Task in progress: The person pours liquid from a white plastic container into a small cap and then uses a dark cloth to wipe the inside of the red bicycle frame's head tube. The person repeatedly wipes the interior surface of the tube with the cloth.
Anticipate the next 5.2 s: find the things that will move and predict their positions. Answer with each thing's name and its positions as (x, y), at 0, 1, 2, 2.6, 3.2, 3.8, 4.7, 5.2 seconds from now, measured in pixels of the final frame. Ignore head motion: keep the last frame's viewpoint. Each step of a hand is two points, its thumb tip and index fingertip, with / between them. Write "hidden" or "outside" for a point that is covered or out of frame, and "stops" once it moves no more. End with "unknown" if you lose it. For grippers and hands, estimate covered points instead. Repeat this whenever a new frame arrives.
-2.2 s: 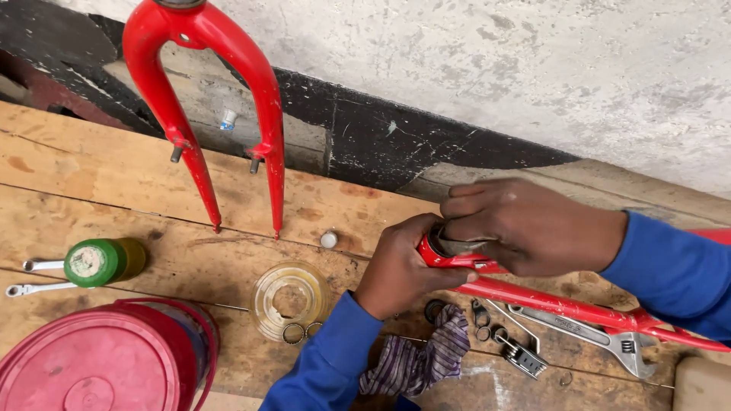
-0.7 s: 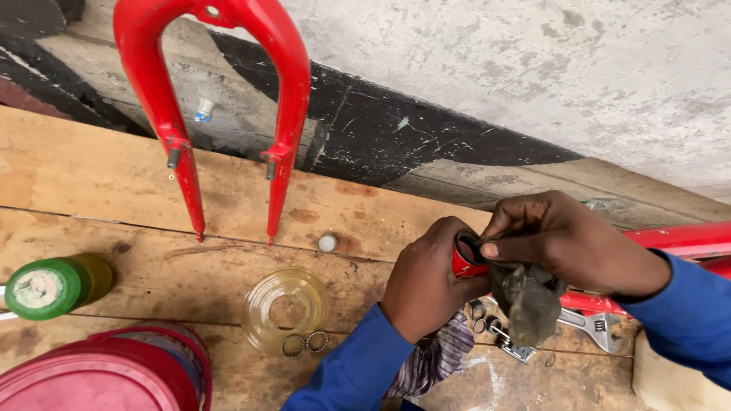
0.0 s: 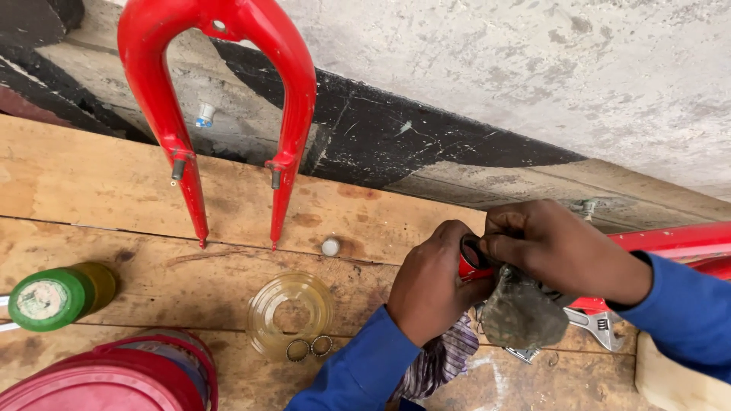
dark cloth: (521, 311) (520, 290) (482, 300) (537, 311) (517, 307) (510, 301) (524, 321) (523, 373)
red bicycle frame: (651, 251) (625, 256) (610, 242) (637, 239) (617, 246) (632, 241) (584, 240) (549, 231)
left hand: (493, 277)/(471, 253) (476, 279)/(465, 247) (451, 270)/(459, 245) (490, 283)/(455, 250) (486, 283)/(455, 241) (464, 279)/(457, 237) (487, 288)/(463, 252) (522, 362)/(499, 371)
right hand: (485, 245)/(515, 259) (481, 241)/(480, 243) (446, 251)/(457, 254) (496, 288)/(501, 283) (493, 262)/(481, 259) (497, 253)/(491, 266) (576, 303)/(576, 275) (536, 321)/(521, 333)

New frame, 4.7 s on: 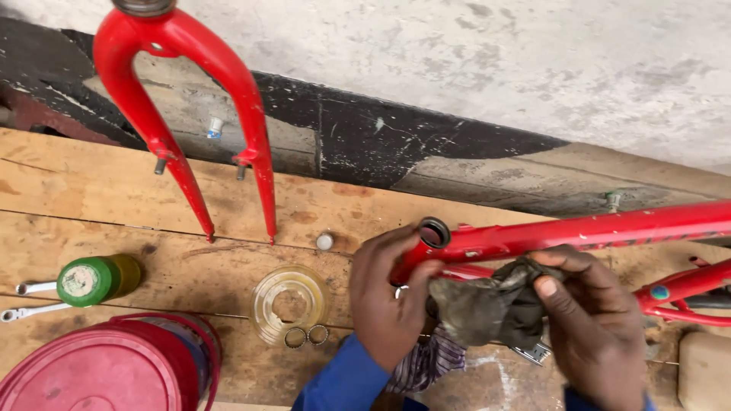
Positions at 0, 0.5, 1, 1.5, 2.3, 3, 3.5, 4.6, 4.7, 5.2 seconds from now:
dark cloth: (491, 306) (484, 357) (454, 343) (437, 360) (366, 325) (327, 265) (328, 262) (326, 254) stops
red bicycle frame: (594, 232) (554, 227) stops
left hand: (436, 269)/(417, 236) (465, 339)/(455, 352) (456, 357)/(441, 371) (432, 358)/(421, 325) (353, 318)/(356, 307) (326, 252)/(317, 230) (325, 251)/(321, 235) stops
right hand: (543, 287)/(543, 259) (505, 307)/(494, 320) (481, 347)/(458, 326) (439, 344)/(431, 334) (375, 319)/(366, 287) (334, 254)/(328, 245) (330, 250)/(326, 243) (333, 249)/(323, 244) (332, 248)/(320, 243) (335, 248)/(325, 239)

